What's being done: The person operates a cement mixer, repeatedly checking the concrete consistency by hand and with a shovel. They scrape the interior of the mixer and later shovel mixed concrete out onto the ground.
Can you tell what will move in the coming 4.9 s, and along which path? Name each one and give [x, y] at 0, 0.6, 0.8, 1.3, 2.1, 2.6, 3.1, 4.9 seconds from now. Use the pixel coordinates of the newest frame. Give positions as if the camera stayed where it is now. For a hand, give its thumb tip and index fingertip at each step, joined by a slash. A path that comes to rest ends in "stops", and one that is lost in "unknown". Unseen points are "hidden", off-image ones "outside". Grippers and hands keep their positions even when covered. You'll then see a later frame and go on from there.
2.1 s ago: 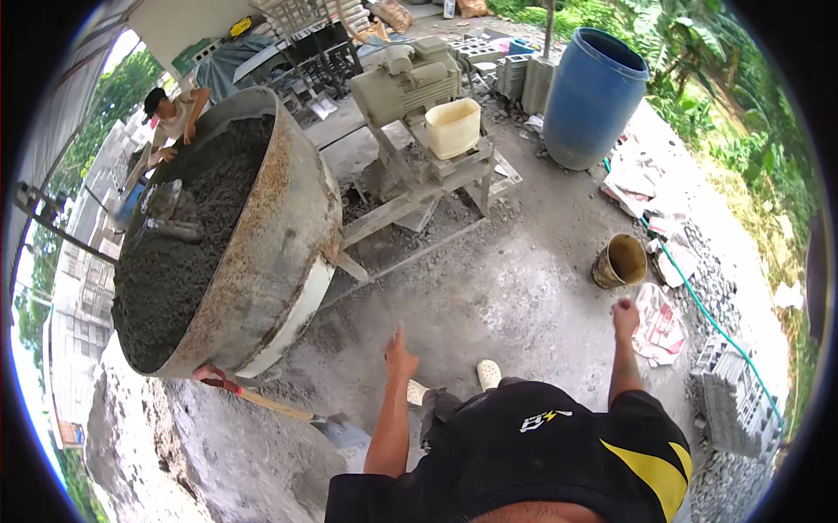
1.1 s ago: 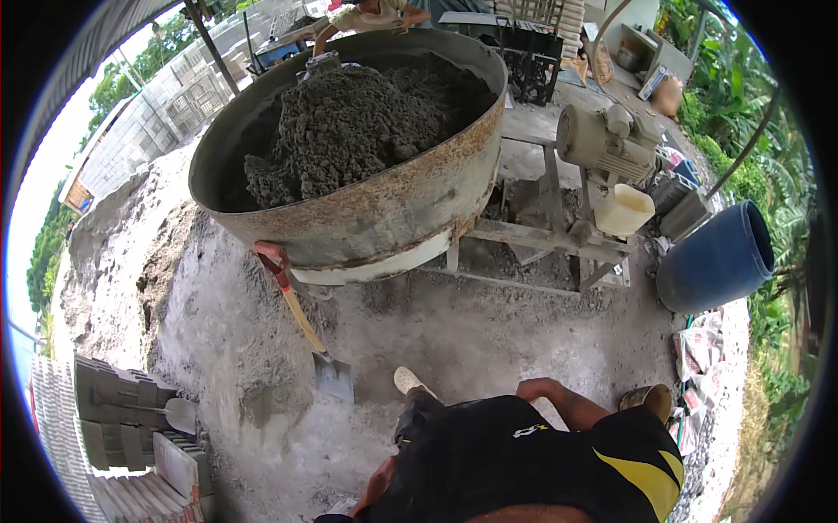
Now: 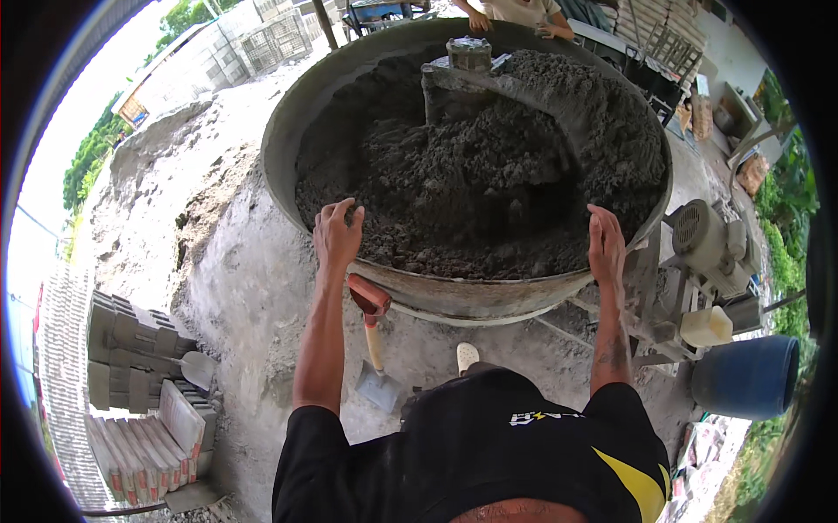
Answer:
left hand: [359, 211]/[350, 202] [355, 237]/[350, 230] [356, 238]/[348, 229] [357, 247]/[347, 236] [361, 242]/[350, 232] [347, 227]/[340, 223] [320, 220]/[326, 231] [261, 219]/[257, 212]
right hand: [594, 218]/[590, 206] [610, 231]/[601, 233] [605, 234]/[600, 233] [601, 238]/[598, 235] [599, 238]/[594, 242] [598, 235]/[592, 240] [600, 234]/[592, 239] [551, 200]/[562, 188]

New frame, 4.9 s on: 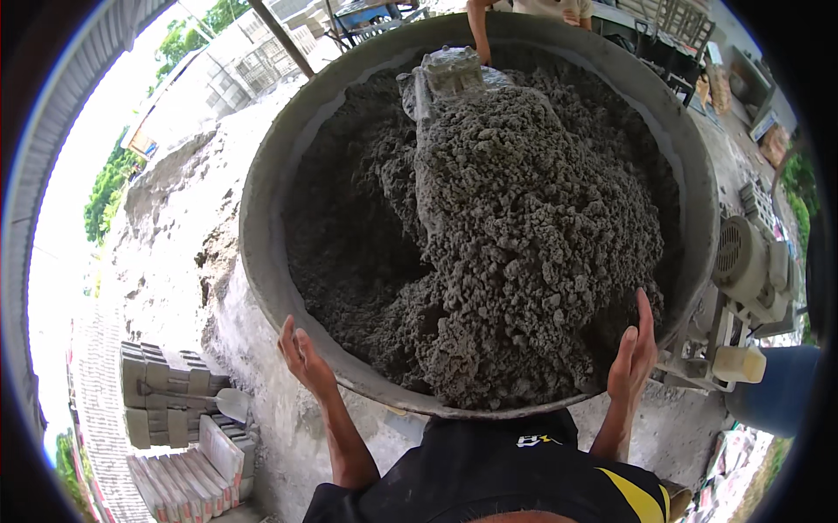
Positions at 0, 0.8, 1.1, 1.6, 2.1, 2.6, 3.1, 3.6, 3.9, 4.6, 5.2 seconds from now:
rounded gray stone: hidden hidden hidden hidden hidden hidden hidden hidden hidden [628, 232] [634, 304]
left hand: [298, 331]/[291, 318] [315, 326]/[309, 318] [315, 326]/[311, 318] [312, 329]/[305, 319] [313, 328]/[305, 318] [335, 319]/[331, 313] [486, 311]/[487, 286] [655, 228]/[639, 203] [651, 237]/[640, 215] [634, 224]/[619, 220] [634, 300]/[586, 254]
right hand: [636, 325]/[643, 293] [641, 325]/[630, 337] [640, 325]/[629, 338] [638, 329]/[631, 340] [639, 331]/[632, 343] [638, 330]/[630, 345] [690, 302]/[685, 304] [698, 258]/[696, 262] [692, 264]/[693, 270] [698, 257]/[695, 266] [624, 343]/[657, 292]

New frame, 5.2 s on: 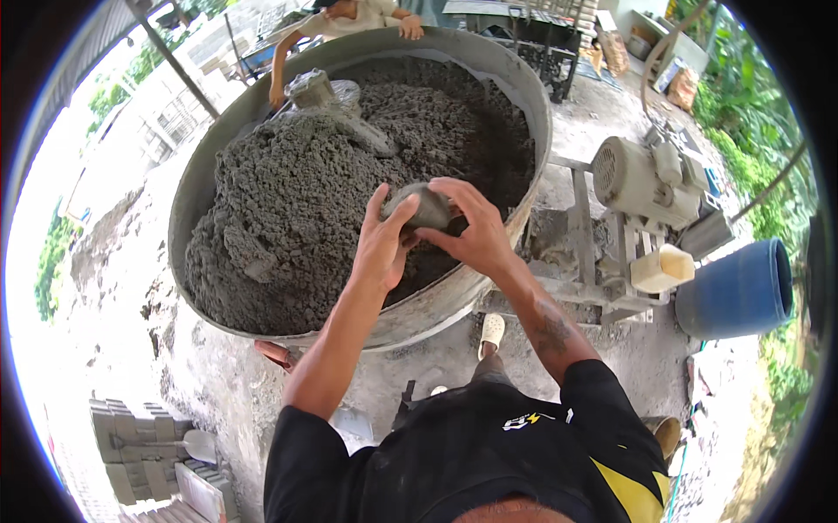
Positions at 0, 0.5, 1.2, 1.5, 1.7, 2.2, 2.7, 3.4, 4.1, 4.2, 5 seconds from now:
rounded gray stone: [420, 208] [456, 382] hidden hidden hidden hidden hidden hidden hidden hidden hidden
left hand: [407, 200]/[383, 189] [408, 377]/[402, 358] [432, 476]/[420, 467] [436, 501]/[429, 497] [426, 492]/[426, 491] [277, 456]/[290, 447] [194, 401]/[196, 379] [193, 303]/[202, 294] [212, 302]/[188, 286] [215, 302]/[191, 288] [196, 313]/[177, 301]
right hand: [420, 240]/[427, 187] [463, 384]/[457, 371] [535, 495]/[532, 500] [552, 489]/[550, 485] [539, 463]/[538, 465] [350, 473]/[336, 462] outside [338, 303]/[333, 271] [404, 273]/[405, 297] [398, 277]/[401, 297] [368, 276]/[376, 288]

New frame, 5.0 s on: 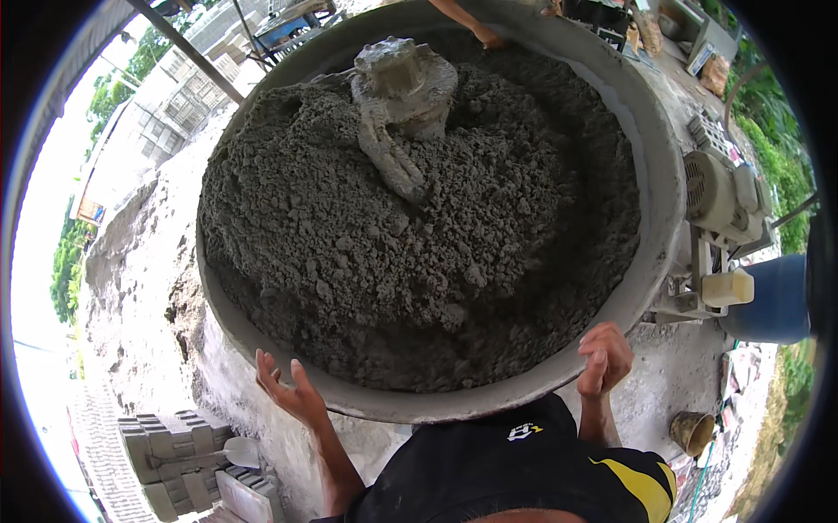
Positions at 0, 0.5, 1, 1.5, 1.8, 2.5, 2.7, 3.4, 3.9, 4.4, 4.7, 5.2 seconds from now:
left hand: [292, 366]/[259, 351] [263, 367]/[233, 359] [216, 373]/[204, 362] [225, 365]/[235, 350] [235, 366]/[216, 347] [367, 497]/[372, 479] [439, 498]/[437, 488] [472, 521]/[476, 517] outside [444, 515]/[450, 510] [410, 514]/[415, 509] [328, 465]/[322, 451]
right hand: [596, 347]/[587, 351] [571, 364]/[563, 361] [468, 413]/[497, 377] [432, 461]/[465, 427] [458, 462]/[488, 442] [480, 497]/[483, 494] [507, 500]/[497, 502] outside unknown

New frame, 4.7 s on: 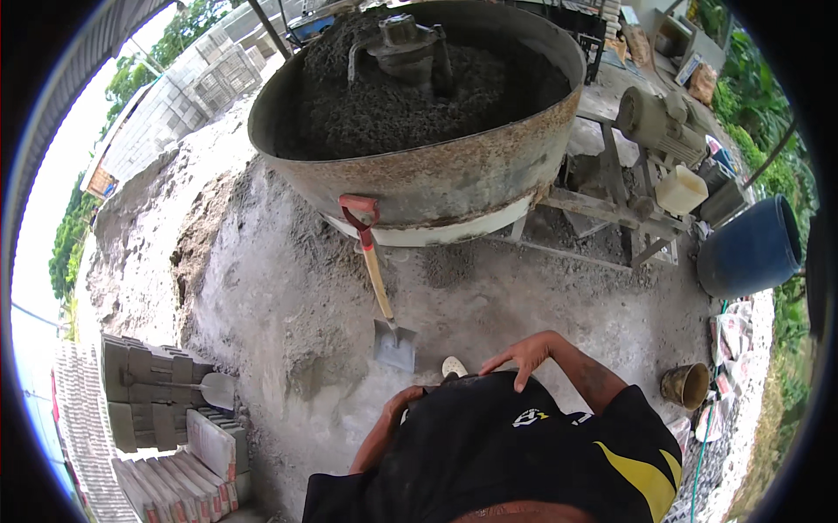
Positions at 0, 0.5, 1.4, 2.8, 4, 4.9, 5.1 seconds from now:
left hand: [425, 405]/[429, 404] [357, 282]/[352, 274] [280, 145]/[263, 146] [254, 152]/[253, 154] [290, 160]/[286, 162] stops
right hand: [518, 396]/[482, 378] [467, 213]/[466, 194] [482, 95]/[484, 93] [436, 83]/[449, 72] [465, 102]/[465, 104] stops

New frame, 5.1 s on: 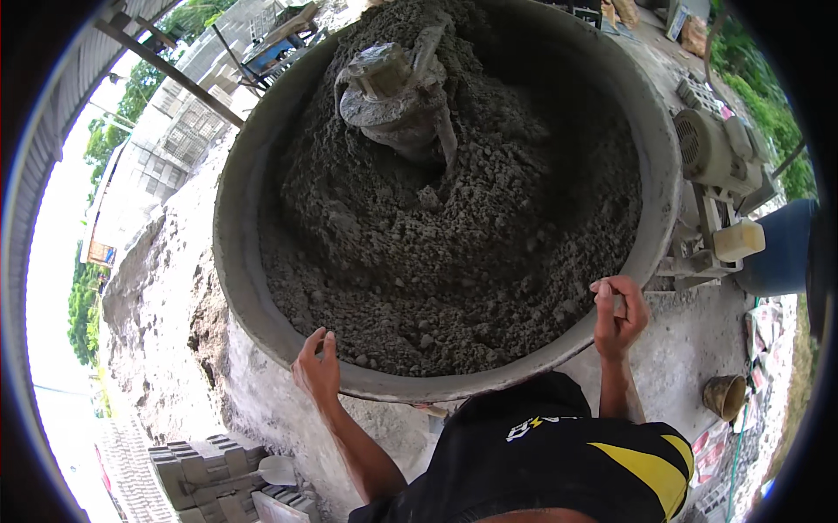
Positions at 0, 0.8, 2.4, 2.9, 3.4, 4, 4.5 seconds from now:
left hand: [329, 334]/[321, 331] [331, 331]/[323, 328] [283, 340]/[255, 335] [292, 337]/[264, 333] [298, 334]/[273, 329] [310, 354]/[288, 329] [320, 340]/[304, 328]
right hand: [605, 284]/[603, 283] [613, 277]/[607, 277] [589, 280]/[586, 282] [598, 277]/[595, 278] [612, 275]/[613, 255] stops

